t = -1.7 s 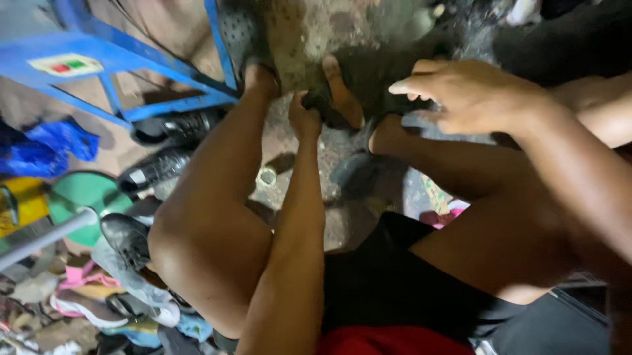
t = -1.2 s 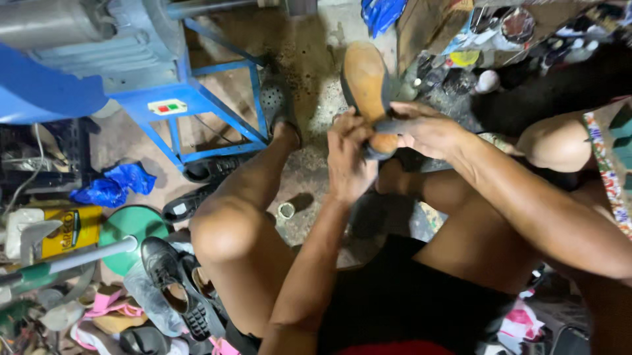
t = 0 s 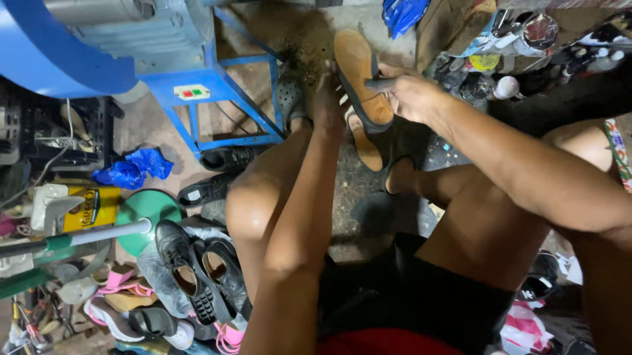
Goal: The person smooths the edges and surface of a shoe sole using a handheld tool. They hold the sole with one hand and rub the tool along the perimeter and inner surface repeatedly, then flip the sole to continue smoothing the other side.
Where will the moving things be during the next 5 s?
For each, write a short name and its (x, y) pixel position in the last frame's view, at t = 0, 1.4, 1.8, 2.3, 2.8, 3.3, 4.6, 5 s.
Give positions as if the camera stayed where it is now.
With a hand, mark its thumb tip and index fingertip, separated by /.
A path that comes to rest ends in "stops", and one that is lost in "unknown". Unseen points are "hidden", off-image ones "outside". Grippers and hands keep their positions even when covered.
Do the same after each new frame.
black shoe with tan sole: (361, 81) (345, 44) (344, 46) (333, 44) (338, 54) (331, 50) (347, 66) (339, 62)
left hand: (324, 60)/(343, 53) (310, 19)/(334, 6) (309, 24)/(333, 8) (297, 19)/(322, 1) (303, 27)/(324, 13) (293, 11)/outside (318, 33)/(339, 22) (307, 26)/(324, 11)
right hand: (366, 84)/(360, 68) (347, 51)/(341, 29) (347, 51)/(343, 32) (336, 51)/(330, 27) (339, 58)/(339, 42) (327, 39)/(322, 25) (358, 33)/(349, 33) (338, 32)/(333, 19)

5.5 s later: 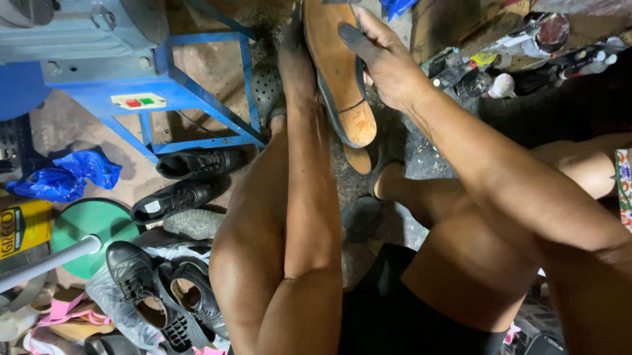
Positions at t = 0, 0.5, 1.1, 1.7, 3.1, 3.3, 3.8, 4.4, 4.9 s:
black shoe with tan sole: (339, 69) (343, 66) (359, 47) (369, 48) (373, 45) (378, 49) (378, 50) stops
left hand: (296, 16)/outside (301, 15)/outside (313, 10)/outside (325, 5)/(350, 0) outside outside (333, 2)/outside outside (336, 13)/(360, 4)
right hand: (343, 32)/(335, 2) (351, 31)/(352, 4) (363, 21)/(352, 4) (371, 19)/outside (371, 14)/outside (372, 15)/outside (375, 21)/outside (374, 19)/outside (379, 29)/(363, 3)

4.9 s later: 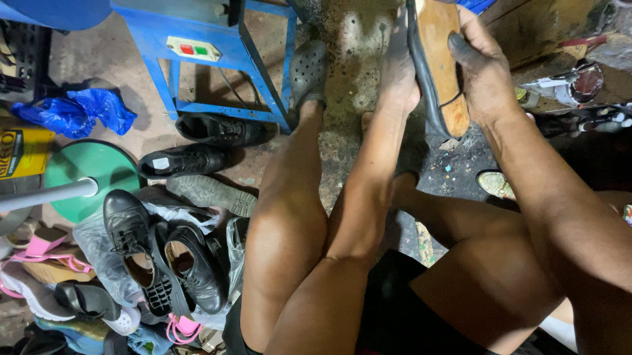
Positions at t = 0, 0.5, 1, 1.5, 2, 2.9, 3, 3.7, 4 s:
black shoe with tan sole: (438, 62) (438, 54) (440, 62) (435, 55) (437, 62) (423, 64) (426, 65) (420, 80) (420, 71)
left hand: (405, 11)/(428, 9) (408, 1)/outside (413, 21)/(430, 14) outside (415, 27)/(430, 22) (408, 14)/(421, 9) (417, 16)/(428, 15) (401, 18)/(423, 14) (387, 8)/(412, 4)
right hand: (449, 38)/(440, 8) (449, 31)/(436, 5) (452, 43)/(440, 8) (447, 28)/(436, 4) (450, 41)/(440, 10) (432, 42)/(429, 10) (434, 42)/(430, 10) (432, 47)/(430, 19) (433, 31)/(428, 6)

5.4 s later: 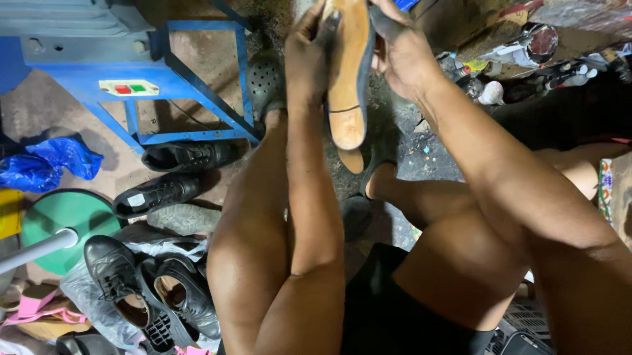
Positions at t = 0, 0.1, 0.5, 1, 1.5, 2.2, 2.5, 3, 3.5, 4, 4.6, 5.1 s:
black shoe with tan sole: (348, 69) (344, 72) (343, 73) (343, 77) (347, 75) (347, 72) (349, 73) (342, 58) (337, 44) (333, 45) (336, 49) (335, 54)
left hand: (331, 18)/outside (323, 13)/outside (315, 12)/outside (321, 24)/outside (327, 25)/outside (331, 26)/outside (334, 22)/outside (303, 5)/outside (287, 0)/outside (277, 10)/outside (283, 12)/outside (285, 14)/outside
right hand: (373, 13)/(359, 3) (367, 8)/outside (363, 14)/outside (367, 23)/(352, 2) (369, 21)/outside (369, 22)/(354, 4) (370, 18)/(354, 1) (356, 41)/(344, 14) (346, 19)/(339, 9) (342, 12)/(335, 9) (347, 25)/(339, 24) (343, 35)/(334, 27)

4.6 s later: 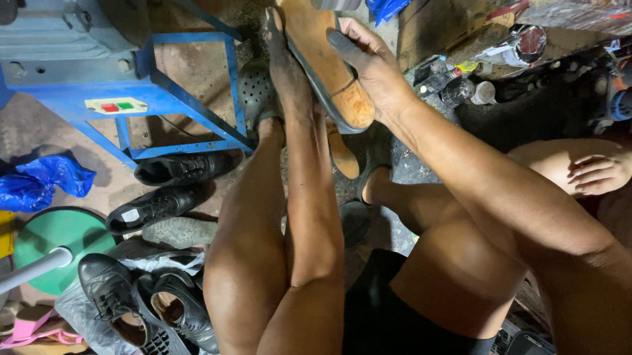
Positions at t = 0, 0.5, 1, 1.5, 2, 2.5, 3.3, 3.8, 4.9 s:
left hand: (270, 26)/(299, 7) (272, 28)/(302, 11) (261, 25)/(286, 8) (268, 35)/(299, 18) (277, 33)/(303, 16) (275, 36)/(304, 17) (273, 23)/(304, 3) (271, 22)/(309, 6) (278, 25)/(317, 10)
right hand: (333, 38)/(326, 37) (330, 48)/(321, 40) (322, 40)/(316, 40) (325, 56)/(320, 50) (330, 52)/(326, 42) (329, 55)/(323, 43) (332, 44)/(326, 30) (339, 68)/(330, 48) (333, 70)/(322, 48)

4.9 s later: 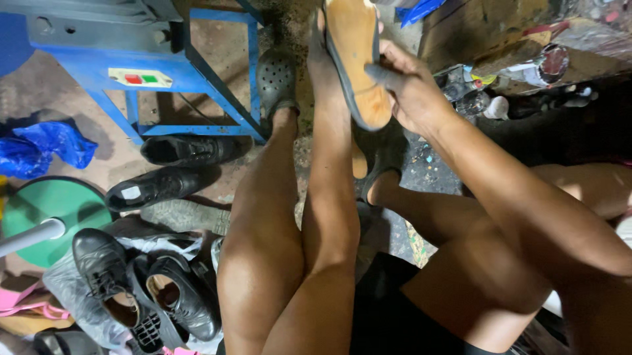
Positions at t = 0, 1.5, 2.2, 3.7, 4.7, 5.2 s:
black shoe with tan sole: (357, 59) (367, 38) (367, 40) (367, 45) (366, 50) (366, 54)
left hand: (314, 14)/(356, 4) outside outside (328, 6)/(360, 2) (318, 4)/outside (318, 10)/(355, 0)
right hand: (367, 68)/(357, 43) (383, 36)/(382, 17) (383, 35)/(385, 22) (381, 49)/(384, 39) (381, 55)/(378, 40) (381, 62)/(382, 49)

